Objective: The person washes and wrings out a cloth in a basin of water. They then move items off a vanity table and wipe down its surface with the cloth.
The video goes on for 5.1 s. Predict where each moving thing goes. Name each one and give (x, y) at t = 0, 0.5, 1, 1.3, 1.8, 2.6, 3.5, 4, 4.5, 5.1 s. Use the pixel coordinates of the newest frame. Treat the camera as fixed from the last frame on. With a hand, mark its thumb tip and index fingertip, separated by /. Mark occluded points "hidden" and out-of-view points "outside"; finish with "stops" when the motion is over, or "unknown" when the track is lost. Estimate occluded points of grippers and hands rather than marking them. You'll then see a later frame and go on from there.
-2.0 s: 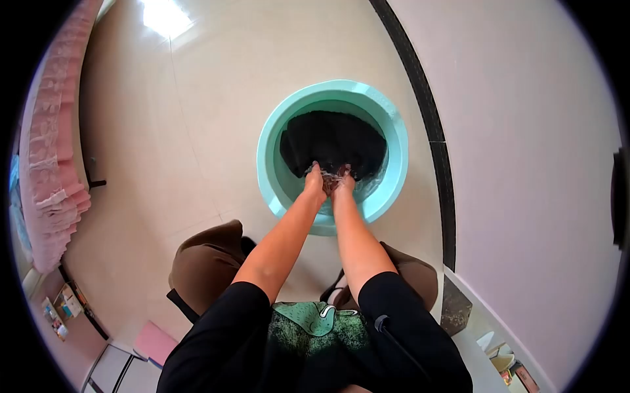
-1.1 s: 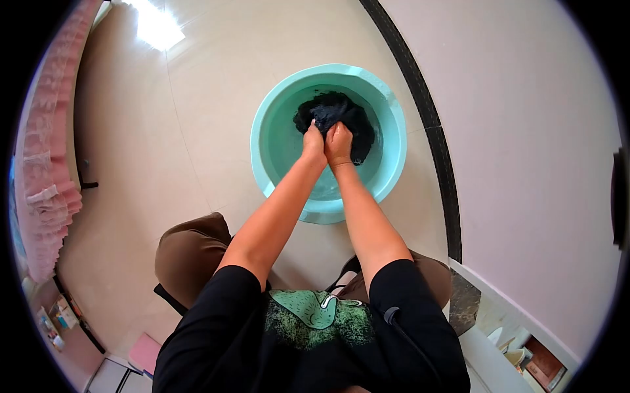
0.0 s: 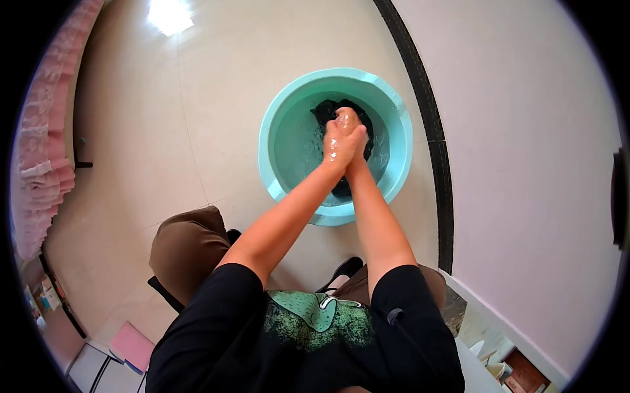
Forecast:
dark navy cloth: (343, 133) (343, 133) (339, 136) (338, 132) (330, 119) (370, 124) (359, 143) (364, 145) (384, 123) (367, 123)
left hand: (355, 116)/(347, 119) (363, 112)/(368, 96) (329, 127)/(321, 116) (329, 117)/(342, 129) (322, 103)/(334, 110) (327, 84)/(317, 86) (335, 129)/(331, 113) (336, 149)/(337, 138) (394, 94)/(399, 94) (349, 106)/(346, 98)
right hand: (334, 113)/(341, 111) (382, 91)/(367, 101) (359, 126)/(375, 118) (343, 128)/(350, 126) (319, 125)/(326, 136) (416, 104)/(409, 100) (366, 145)/(365, 133) (344, 169)/(350, 144) (360, 137)/(372, 125) (388, 111)/(394, 94)

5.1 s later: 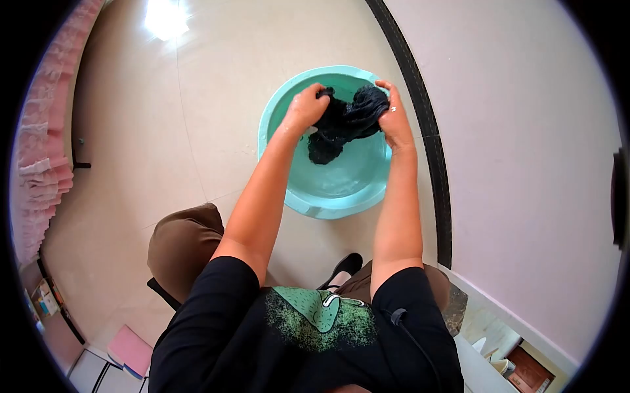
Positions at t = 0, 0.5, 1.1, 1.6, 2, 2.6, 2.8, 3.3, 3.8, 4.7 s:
dark navy cloth: (344, 118) (330, 134) (324, 132) (322, 118) (338, 131) (321, 125) (319, 127) (345, 129) (338, 127) (348, 116)
left hand: (327, 96)/(324, 88) (319, 150)/(316, 136) (313, 100)/(328, 113) (308, 108)/(322, 112) (329, 116)/(320, 105) (320, 110)/(308, 111) (309, 92)/(325, 107) (328, 110)/(342, 111) (336, 113)/(341, 120) (344, 112)/(360, 116)
right hand: (368, 102)/(375, 83) (340, 145)/(343, 118) (309, 128)/(315, 122) (309, 118)/(310, 122) (356, 116)/(358, 115) (336, 131)/(347, 114) (323, 144)/(318, 122) (370, 112)/(358, 104) (354, 96)/(344, 95) (381, 101)/(352, 81)

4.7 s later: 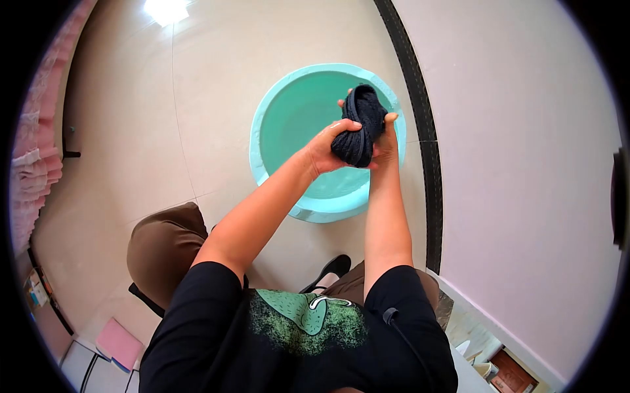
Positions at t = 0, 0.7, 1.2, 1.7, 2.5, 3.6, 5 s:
dark navy cloth: (360, 126) (403, 142) (340, 131) (364, 108) (406, 154) (398, 131) (381, 121)
left hand: (357, 121)/(373, 126) (426, 152)/(411, 157) (355, 142)/(333, 122) (344, 59)/(340, 67) (362, 72)/(357, 52) (381, 79)/(359, 55) (370, 81)/(347, 62)
right hand: (396, 112)/(366, 89) (407, 91)/(402, 85) (343, 99)/(343, 96) (400, 93)/(409, 90) (438, 109)/(432, 105) (391, 90)/(393, 82) (380, 87)/(382, 77)

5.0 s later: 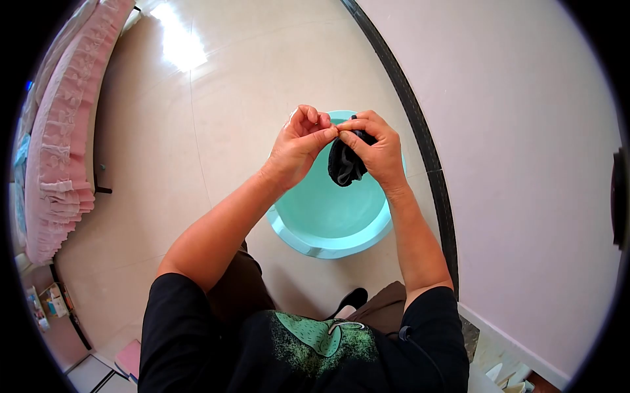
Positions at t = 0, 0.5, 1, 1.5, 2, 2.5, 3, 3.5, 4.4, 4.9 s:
dark navy cloth: (348, 159) (354, 160) (353, 159) (342, 166) (338, 166) (345, 162) (345, 163) (336, 175) (336, 170) (323, 167)
left hand: (332, 130)/(313, 119) (335, 132)/(317, 120) (337, 134)/(320, 125) (334, 130)/(327, 129) (327, 130)/(311, 120) (332, 131)/(314, 119) (333, 134)/(319, 127) (333, 134)/(330, 143) (331, 158)/(337, 132) (311, 128)/(333, 140)
right hand: (342, 133)/(343, 125) (345, 135)/(345, 129) (348, 135)/(347, 132) (342, 131)/(343, 129) (338, 137)/(339, 133) (339, 133)/(343, 129) (342, 135)/(343, 131) (341, 134)/(340, 133) (349, 135)/(347, 137) (360, 132)/(354, 135)

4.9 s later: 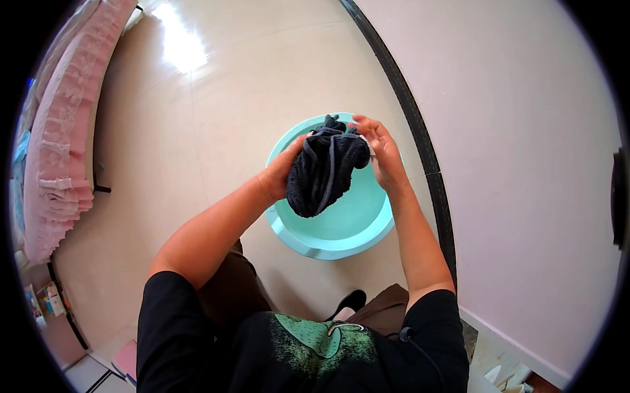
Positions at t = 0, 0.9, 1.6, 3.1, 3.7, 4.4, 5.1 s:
dark navy cloth: (325, 167) (334, 143) (385, 114) (320, 197) (329, 145) (336, 175) (328, 205)
left hand: (313, 128)/(335, 140) (287, 108)/(320, 115) (324, 159)/(363, 98) (360, 199)/(352, 191) (337, 156)/(349, 144) (352, 151)/(348, 127) (355, 186)/(371, 193)
right hand: (362, 132)/(356, 135) (389, 127)/(360, 93) (419, 43)/outside (361, 139)/(357, 130) (346, 190)/(352, 183) (397, 136)/(340, 146) (377, 138)/(367, 135)

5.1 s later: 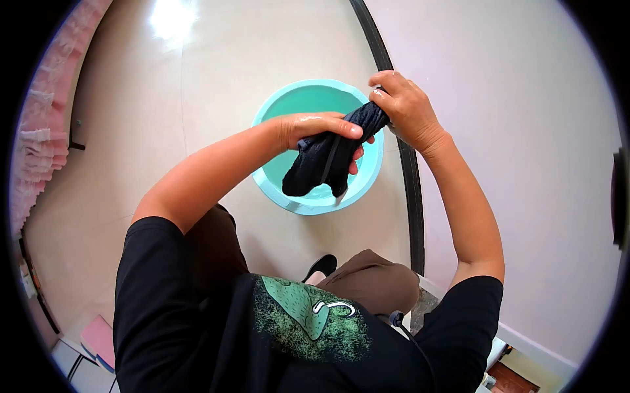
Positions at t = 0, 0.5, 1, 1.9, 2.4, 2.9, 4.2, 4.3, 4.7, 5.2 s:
dark navy cloth: (333, 149) (363, 145) (348, 157) (371, 91) (367, 134) (340, 193) (339, 75) (334, 86) (360, 110) (364, 167)
left hand: (366, 129)/(371, 143) (345, 126)/(354, 115) (367, 104)/(361, 91) (386, 124)/(381, 119) (363, 149)/(373, 123) (357, 136)/(363, 130) (373, 105)/(377, 108) (374, 117)/(376, 119) (376, 149)/(370, 147) (348, 150)/(357, 142)
right hand: (380, 100)/(374, 95) (349, 150)/(357, 157) (349, 106)/(351, 118) (397, 108)/(385, 93) (387, 135)/(387, 128) (344, 155)/(343, 164) (390, 90)/(350, 80) (379, 98)/(343, 95) (385, 122)/(371, 109) (367, 161)/(372, 154)

